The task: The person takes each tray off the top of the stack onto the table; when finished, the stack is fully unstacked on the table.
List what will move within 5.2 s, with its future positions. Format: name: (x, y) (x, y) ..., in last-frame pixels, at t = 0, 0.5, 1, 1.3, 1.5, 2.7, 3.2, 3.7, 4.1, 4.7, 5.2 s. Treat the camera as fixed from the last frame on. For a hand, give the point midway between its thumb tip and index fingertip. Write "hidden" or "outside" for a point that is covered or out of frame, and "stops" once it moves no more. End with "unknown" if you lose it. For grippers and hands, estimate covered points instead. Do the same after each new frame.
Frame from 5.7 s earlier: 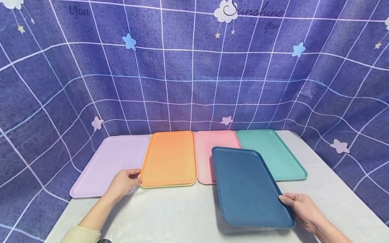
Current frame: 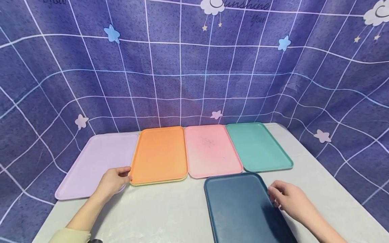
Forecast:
orange tray: (160, 153) (160, 153) (160, 153) (160, 153) (160, 153) (161, 154) (165, 153) (170, 154) (173, 156) (173, 165) (172, 178)
right hand: (264, 193) (232, 177) (206, 168) (193, 165) (188, 164) (183, 162) (186, 163) (190, 165) (193, 165) (196, 173) (196, 187)

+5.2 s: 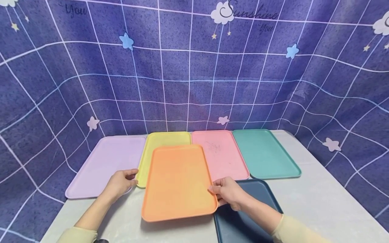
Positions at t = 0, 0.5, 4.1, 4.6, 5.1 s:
orange tray: (179, 180) (177, 196) hidden hidden (174, 225)
right hand: (203, 190) (204, 207) unknown

